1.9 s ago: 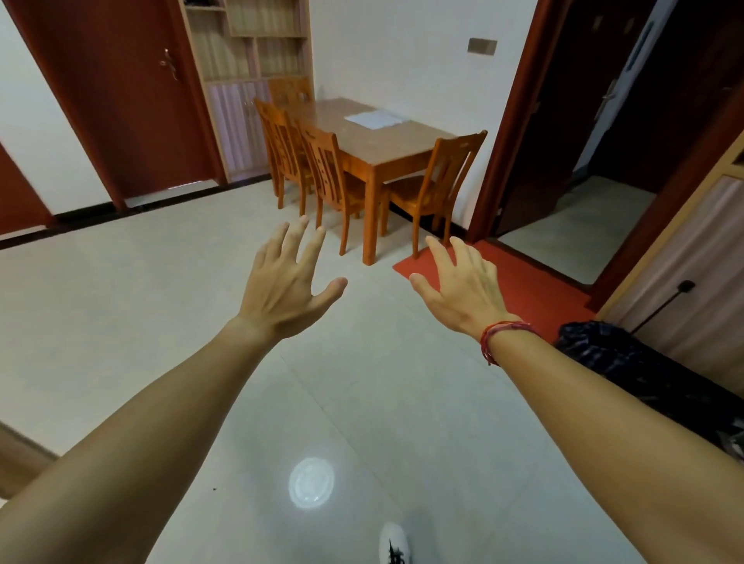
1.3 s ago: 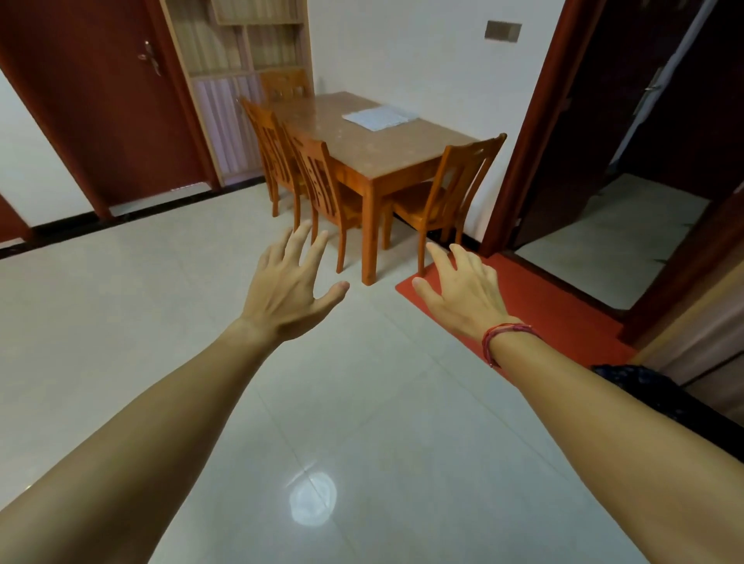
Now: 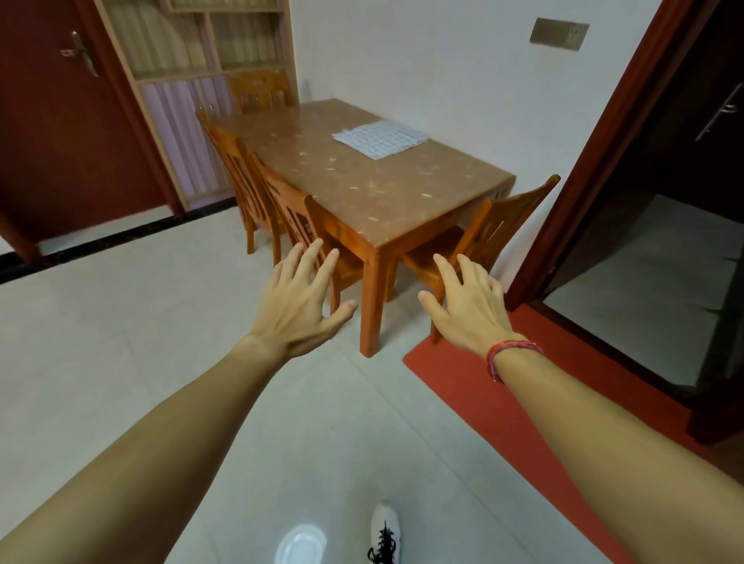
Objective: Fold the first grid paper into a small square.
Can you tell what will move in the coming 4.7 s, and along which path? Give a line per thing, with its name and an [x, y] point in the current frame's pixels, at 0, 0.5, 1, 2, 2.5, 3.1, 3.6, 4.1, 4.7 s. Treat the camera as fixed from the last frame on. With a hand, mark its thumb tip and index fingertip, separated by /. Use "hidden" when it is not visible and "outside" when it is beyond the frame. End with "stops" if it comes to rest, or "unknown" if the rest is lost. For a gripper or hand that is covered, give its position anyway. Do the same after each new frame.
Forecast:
left hand: [356, 294]/[331, 248] [384, 198]/[364, 169] [371, 165]/[358, 143] unknown
right hand: [426, 289]/[440, 253] [430, 201]/[439, 180] [409, 169]/[417, 153] unknown

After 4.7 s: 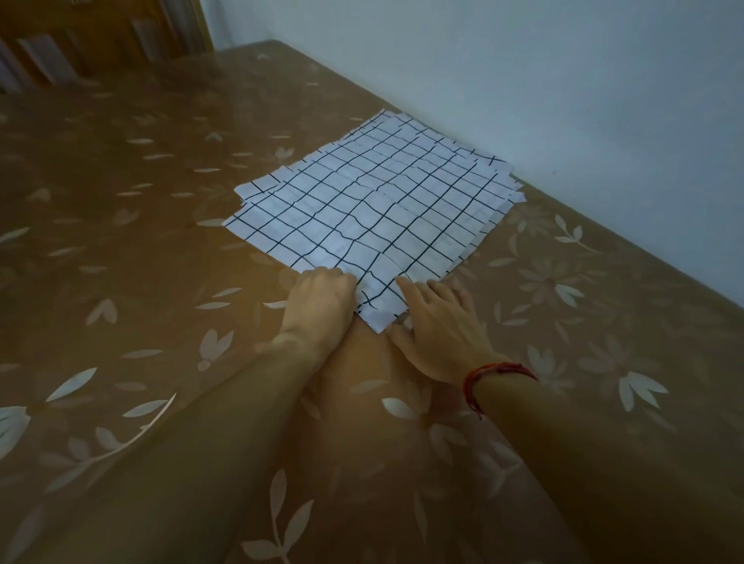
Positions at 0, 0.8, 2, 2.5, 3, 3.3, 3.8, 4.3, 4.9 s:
white grid-patterned sheet: [374, 212] [392, 309] outside outside outside outside outside outside outside
left hand: [332, 309]/[336, 311] [379, 493]/[374, 420] outside outside [296, 497]/[296, 467] outside/[314, 532] outside outside outside
right hand: [393, 318]/[401, 275] [508, 442]/[478, 420] outside outside outside outside/[623, 542] outside outside outside

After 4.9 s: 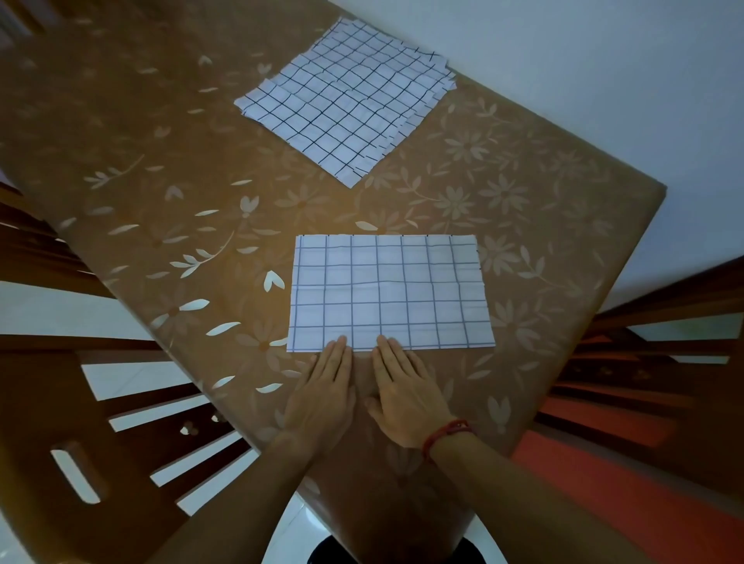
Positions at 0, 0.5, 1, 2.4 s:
left hand: [349, 373]/[342, 356] [308, 384]/[295, 358] [312, 381]/[300, 349] [313, 380]/[299, 347]
right hand: [368, 392]/[380, 354] [446, 384]/[465, 340] [459, 372]/[483, 337] [450, 292]/[465, 287]

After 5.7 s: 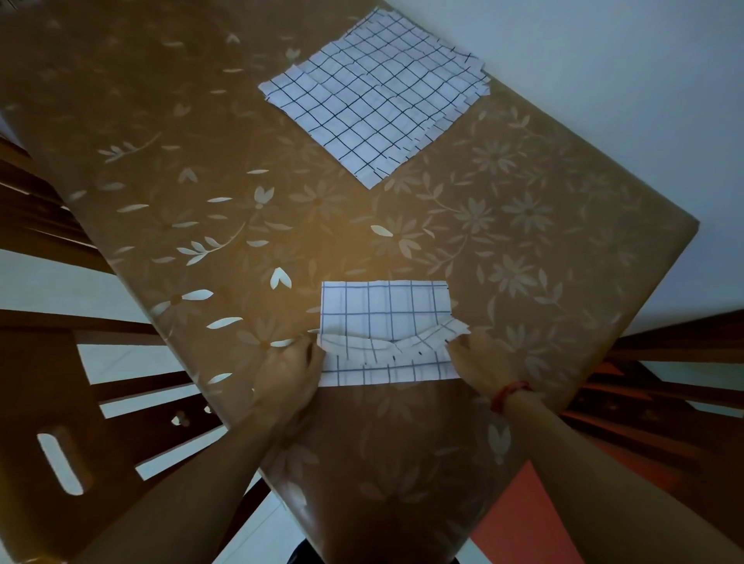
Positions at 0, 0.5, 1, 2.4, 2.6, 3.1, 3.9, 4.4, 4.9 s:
left hand: [315, 340]/[316, 344] [328, 342]/[316, 326] [378, 414]/[375, 392] [336, 424]/[331, 387] [332, 420]/[329, 386] [333, 414]/[325, 389] [331, 412]/[327, 387] [333, 420]/[331, 387] [334, 417]/[330, 381]
right hand: [454, 338]/[457, 356] [441, 334]/[453, 349] [404, 379]/[413, 350] [339, 438]/[344, 393] [346, 438]/[358, 388] [424, 432]/[443, 380] [431, 341]/[441, 330] [430, 312]/[436, 323] [439, 329]/[444, 339]

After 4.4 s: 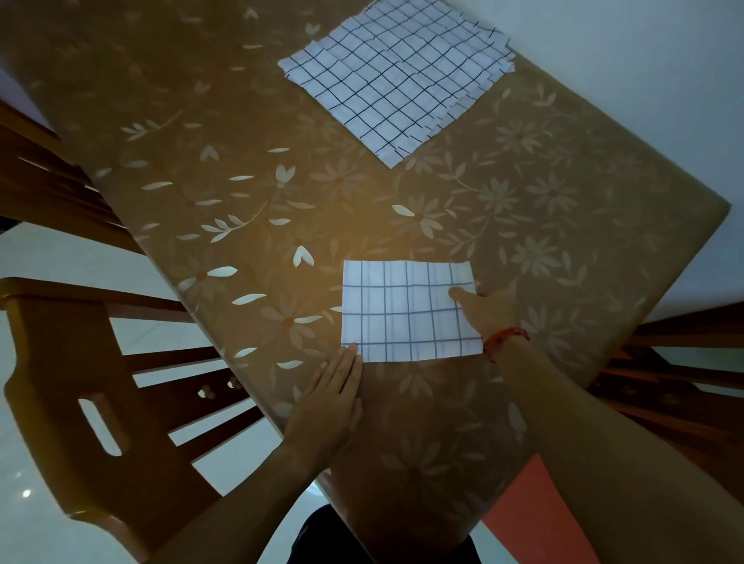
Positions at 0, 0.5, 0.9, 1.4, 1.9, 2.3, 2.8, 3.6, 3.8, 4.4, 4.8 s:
white grid-patterned sheet: [410, 310] [414, 312] [422, 308] [408, 325] [418, 354] [415, 353] [409, 330] [402, 327] [402, 328] [407, 320] [397, 329]
left hand: [357, 394]/[354, 363] [358, 391]/[352, 357] [390, 370]/[384, 326] [397, 393]/[388, 340] [391, 423]/[397, 366] [362, 380]/[365, 370] [357, 353]/[354, 350] [355, 345]/[351, 315] [356, 346]/[352, 313] stops
right hand: [453, 291]/[458, 303] [461, 308]/[466, 319] [459, 329]/[466, 330] [435, 377]/[429, 361] [476, 361]/[472, 340] [472, 382]/[463, 366] [451, 341]/[460, 348] [444, 324]/[449, 318] [439, 327]/[455, 300] [359, 344]/[364, 307] [419, 342]/[431, 299]

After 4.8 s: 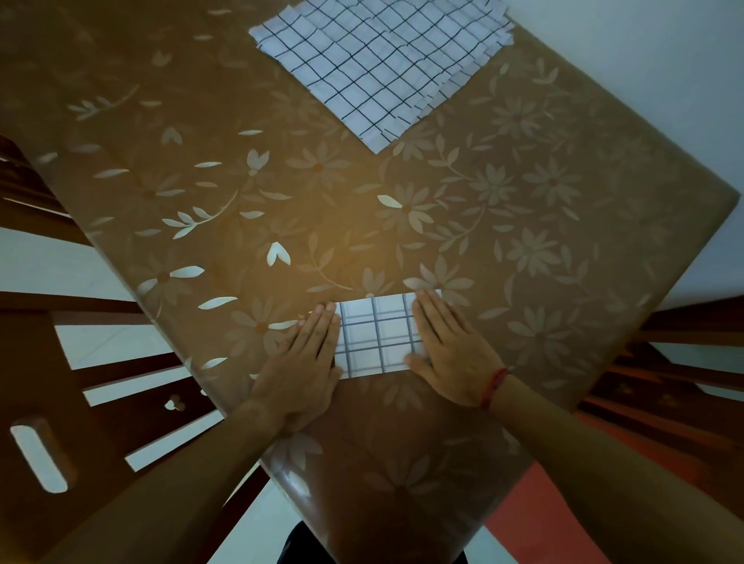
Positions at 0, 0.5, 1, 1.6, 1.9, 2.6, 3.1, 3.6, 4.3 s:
white grid-patterned sheet: [382, 335] [386, 334] [387, 333] [387, 335] [391, 333] [400, 340] [397, 352] [396, 340] [395, 330]
left hand: [337, 361]/[332, 317] [337, 363]/[331, 320] [336, 359]/[330, 318] [336, 363]/[332, 322] [339, 350]/[333, 298] [374, 375]/[367, 353] [370, 388]/[365, 366] [356, 369]/[360, 354] [360, 345]/[355, 320]
right hand: [406, 350]/[419, 301] [426, 349]/[433, 296] [419, 335]/[412, 274] [400, 303]/[406, 314] [422, 311]/[441, 322] [419, 362]/[418, 360] [425, 407]/[424, 365] [424, 365]/[423, 344] [425, 331]/[433, 344]

